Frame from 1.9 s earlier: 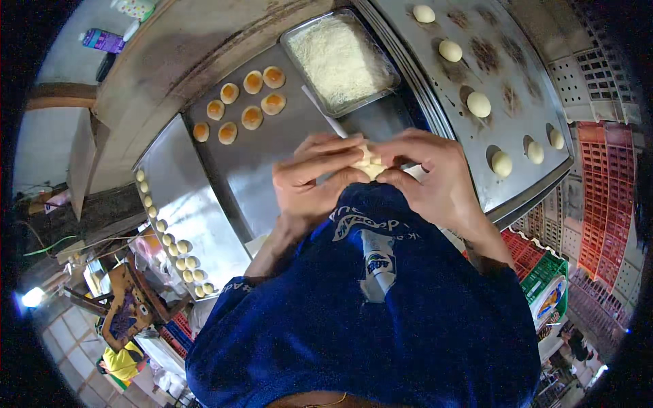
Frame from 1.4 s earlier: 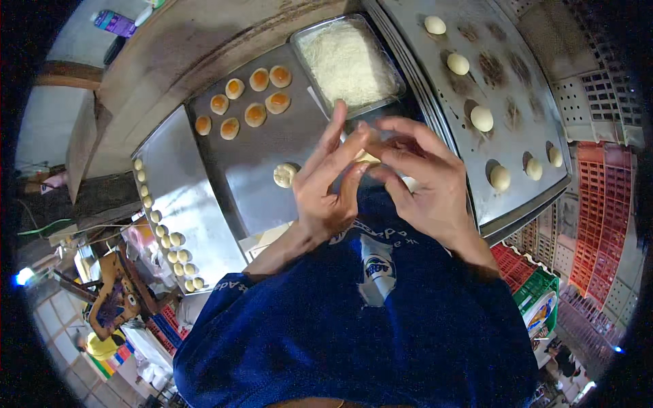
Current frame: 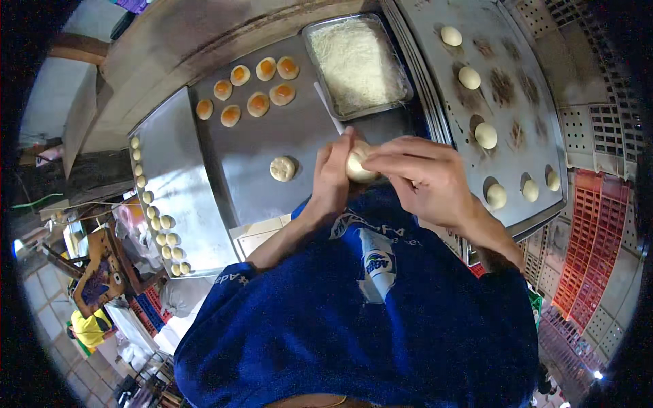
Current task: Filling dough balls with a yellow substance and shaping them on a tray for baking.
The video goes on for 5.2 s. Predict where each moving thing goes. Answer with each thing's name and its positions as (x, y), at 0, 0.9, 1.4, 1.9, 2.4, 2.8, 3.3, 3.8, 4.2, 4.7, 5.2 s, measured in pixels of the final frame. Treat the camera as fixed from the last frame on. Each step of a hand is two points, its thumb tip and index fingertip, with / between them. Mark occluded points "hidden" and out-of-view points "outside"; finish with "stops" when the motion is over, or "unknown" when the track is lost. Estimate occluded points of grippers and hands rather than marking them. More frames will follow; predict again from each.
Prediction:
filled dough piece: (361, 163) (388, 129) (425, 26) (434, 7) (429, 1) stops
filled dough piece: (282, 94) (282, 94) (282, 94) (282, 94) (283, 92) (324, 109) (356, 141) (388, 171) (393, 187) (404, 200) (445, 211)
left hand: (344, 130)/(364, 152) (379, 88)/(410, 116) (390, 74)/(397, 77) (279, 133)/(267, 127) (287, 101)/(279, 94) (296, 118)/(305, 96) (345, 162)/(345, 121) (360, 174)/(370, 144) (378, 201)/(385, 161) (389, 207)/(396, 177) (424, 207)/(437, 185)
right hand: (382, 172)/(372, 165) (406, 129)/(394, 114) (423, 37)/(427, 20) (438, 12)/(435, 6) (425, 70)/(424, 44) (365, 129)/(363, 120) (368, 163)/(377, 141) (390, 194)/(400, 170) (399, 208)/(408, 193) (404, 215)/(411, 197) (432, 213)/(440, 205)

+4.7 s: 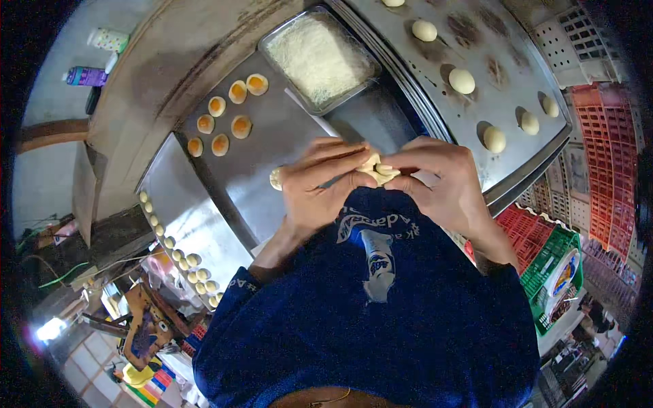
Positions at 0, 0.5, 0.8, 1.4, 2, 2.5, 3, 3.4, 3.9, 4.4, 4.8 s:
filled dough piece: (377, 169) (420, 167) (432, 164) (453, 163) (455, 154) (473, 154) (499, 111) (504, 74) stops
filled dough piece: (241, 126) (241, 126) (241, 126) (241, 126) (241, 126) (241, 126) (241, 126) (241, 126) (241, 126) (241, 122) (309, 111)
left hand: (375, 182)/(370, 150) (409, 172)/(412, 144) (401, 140)/(431, 144) (430, 121)/(454, 149) (441, 123)/(456, 152) (462, 112)/(464, 133) (488, 114)/(488, 122) (357, 141)/(356, 128) (245, 162)/(238, 155) (249, 127)/(239, 123) (300, 131)/(303, 105)
right hand: (392, 186)/(392, 166) (417, 175)/(421, 164) (434, 178)/(435, 166) (464, 177)/(462, 169) (469, 167)/(465, 159) (481, 157)/(479, 156) (485, 121)/(493, 101) (500, 74)/(507, 68) (506, 76)/(510, 60) (449, 65)/(459, 47) (350, 116)/(343, 106)

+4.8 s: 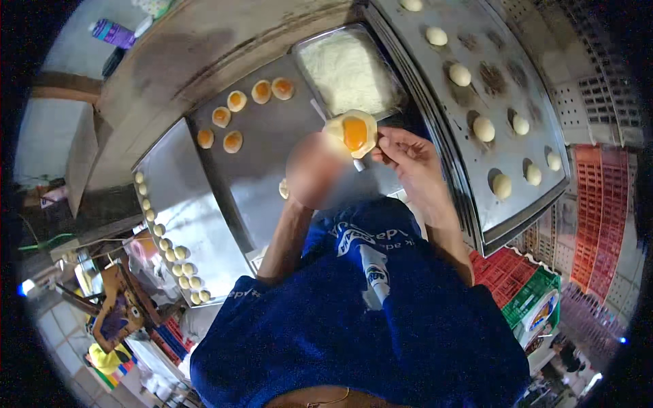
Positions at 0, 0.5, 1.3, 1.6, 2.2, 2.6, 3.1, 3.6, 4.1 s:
filled dough piece: (352, 134) (493, 172) (525, 218) (521, 209) (512, 214) (511, 206) (476, 212) (474, 203) (470, 195)
left hand: (331, 148)/(335, 123) (443, 195)/(443, 139) (485, 220)/(497, 180) (476, 220)/(482, 185) (476, 210)/(495, 185) (476, 200)/(483, 172) (452, 166)/(458, 191) (446, 164)/(451, 182) (439, 159)/(450, 179)
right hand: (386, 145)/(380, 134) (453, 192)/(480, 164) (498, 226)/(504, 203) (496, 219)/(506, 202) (486, 211)/(492, 203) (485, 209)/(491, 202) (471, 218)/(467, 215) (470, 202)/(464, 198) (466, 200)/(463, 191)

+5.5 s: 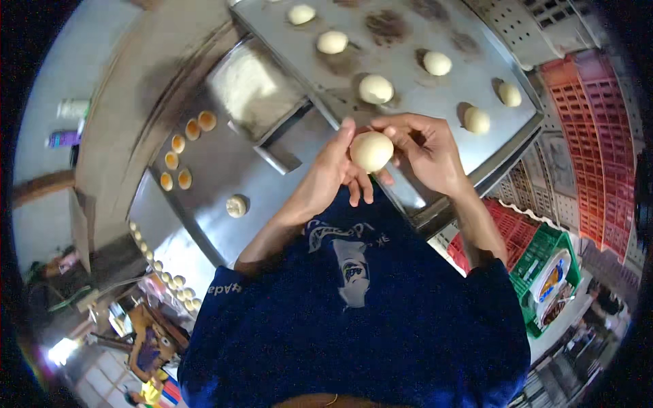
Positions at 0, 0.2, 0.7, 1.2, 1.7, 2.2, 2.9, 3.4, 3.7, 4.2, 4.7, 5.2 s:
filled dough piece: (371, 151) (412, 128) (476, 48) (521, 50) (502, 48) (472, 45) stops
filled dough piece: (185, 180) (185, 180) (185, 180) (185, 180) (194, 173) (183, 161) (204, 177) (244, 188) (257, 203) (271, 173) (261, 182) (255, 187)
left hand: (352, 119)/(387, 153) (399, 118)/(419, 137) (323, 162)/(329, 146) (224, 184)/(221, 172) (200, 188)/(197, 185) (190, 173)/(183, 155) (237, 185)/(233, 152) (243, 177)/(231, 140) (301, 218)/(282, 168) (302, 194)/(288, 168) (296, 180)/(284, 159) (256, 170)/(282, 154)
right hand: (387, 155)/(381, 137) (404, 141)/(413, 108) (469, 53)/(480, 43) (507, 49)/(506, 33) (503, 43)/(505, 27) (231, 153)/(232, 142) (241, 193)/(233, 165) (301, 188)/(297, 165) (311, 204)/(306, 181) (314, 178)/(303, 163) (307, 172)/(293, 164) (300, 190)/(291, 183)

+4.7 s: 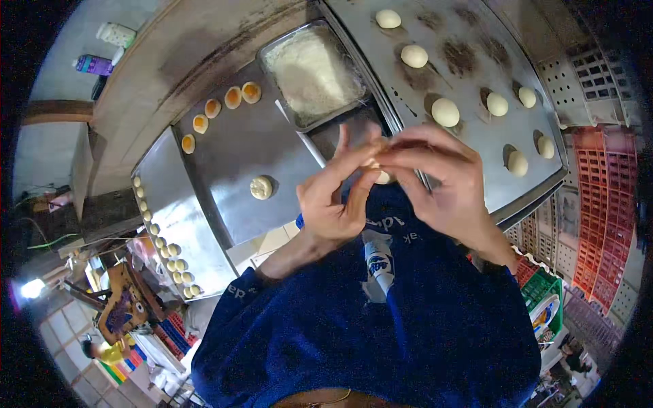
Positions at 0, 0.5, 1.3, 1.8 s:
filled dough piece: (379, 168) (354, 172) (347, 195) (346, 189)
left hand: (377, 177)/(383, 152) (334, 155)/(361, 147) (344, 156)/(369, 167) (345, 154)/(369, 169)
right hand: (394, 172)/(389, 160) (378, 187)/(375, 178) (379, 197)/(364, 192) (386, 193)/(369, 191)

